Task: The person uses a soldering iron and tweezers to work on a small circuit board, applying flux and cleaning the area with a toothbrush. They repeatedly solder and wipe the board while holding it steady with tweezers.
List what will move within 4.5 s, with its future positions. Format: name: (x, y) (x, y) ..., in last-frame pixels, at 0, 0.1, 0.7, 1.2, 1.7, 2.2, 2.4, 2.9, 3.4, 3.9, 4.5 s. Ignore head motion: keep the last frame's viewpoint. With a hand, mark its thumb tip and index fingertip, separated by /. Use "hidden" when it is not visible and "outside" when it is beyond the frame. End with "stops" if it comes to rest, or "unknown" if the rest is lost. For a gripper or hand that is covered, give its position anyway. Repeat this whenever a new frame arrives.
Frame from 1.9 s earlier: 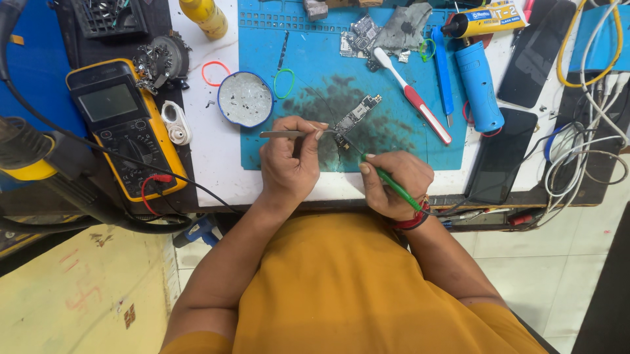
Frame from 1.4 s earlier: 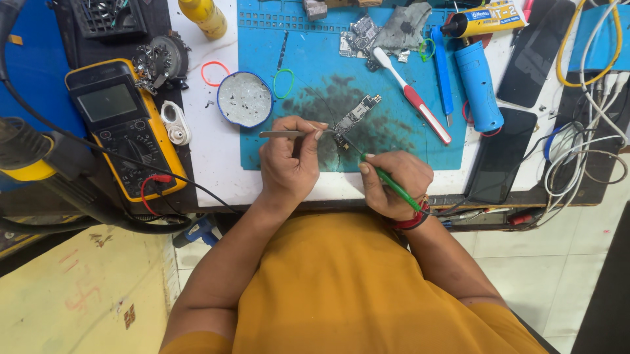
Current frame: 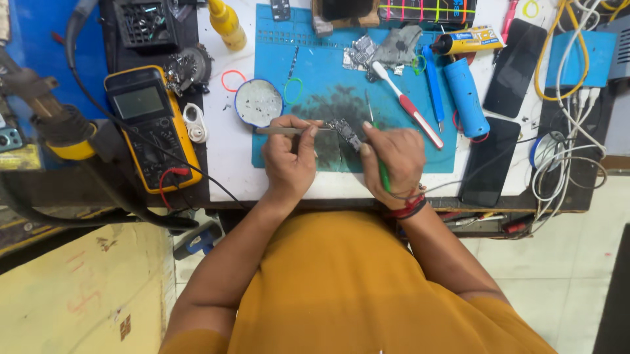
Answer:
right hand: (366, 147)/(367, 129) (369, 149)/(369, 132) (368, 152)/(373, 150) stops

